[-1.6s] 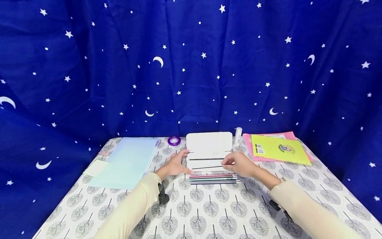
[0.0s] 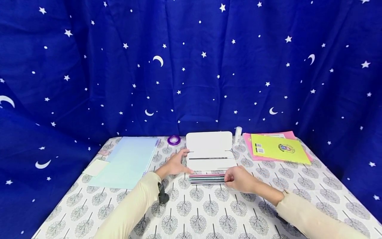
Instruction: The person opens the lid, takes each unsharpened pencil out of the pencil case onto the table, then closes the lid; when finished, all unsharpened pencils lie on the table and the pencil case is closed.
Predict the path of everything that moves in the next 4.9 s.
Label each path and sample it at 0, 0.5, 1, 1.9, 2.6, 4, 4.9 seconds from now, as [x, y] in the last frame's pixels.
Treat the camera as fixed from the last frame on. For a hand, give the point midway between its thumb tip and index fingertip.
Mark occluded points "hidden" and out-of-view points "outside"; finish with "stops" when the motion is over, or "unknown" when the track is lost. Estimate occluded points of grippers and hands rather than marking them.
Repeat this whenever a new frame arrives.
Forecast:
dark grey pencil: [209, 158] [209, 158] [209, 158] [209, 158] [209, 159] [212, 171] [213, 185]
right hand: [232, 184] [231, 184] [225, 168] [225, 158] [223, 160] [231, 172] [232, 186]

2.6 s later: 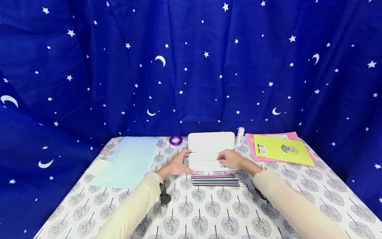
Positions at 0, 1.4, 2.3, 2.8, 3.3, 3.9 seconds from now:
dark grey pencil: [211, 160] [214, 171] [215, 186] stops
right hand: [225, 161] [234, 173] [234, 188] [232, 186] [228, 167] [225, 161]

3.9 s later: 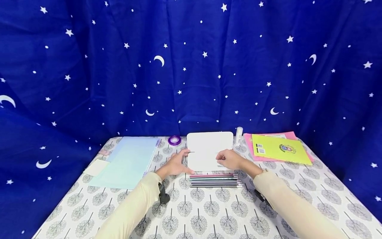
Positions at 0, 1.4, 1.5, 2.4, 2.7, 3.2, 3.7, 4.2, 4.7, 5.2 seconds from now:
dark purple pencil: hidden [211, 160] [212, 163] [215, 186] stops
right hand: [223, 161] [225, 162] [225, 165] [231, 187] [231, 188] [230, 189] [230, 188] [233, 174] [238, 164] [237, 157]

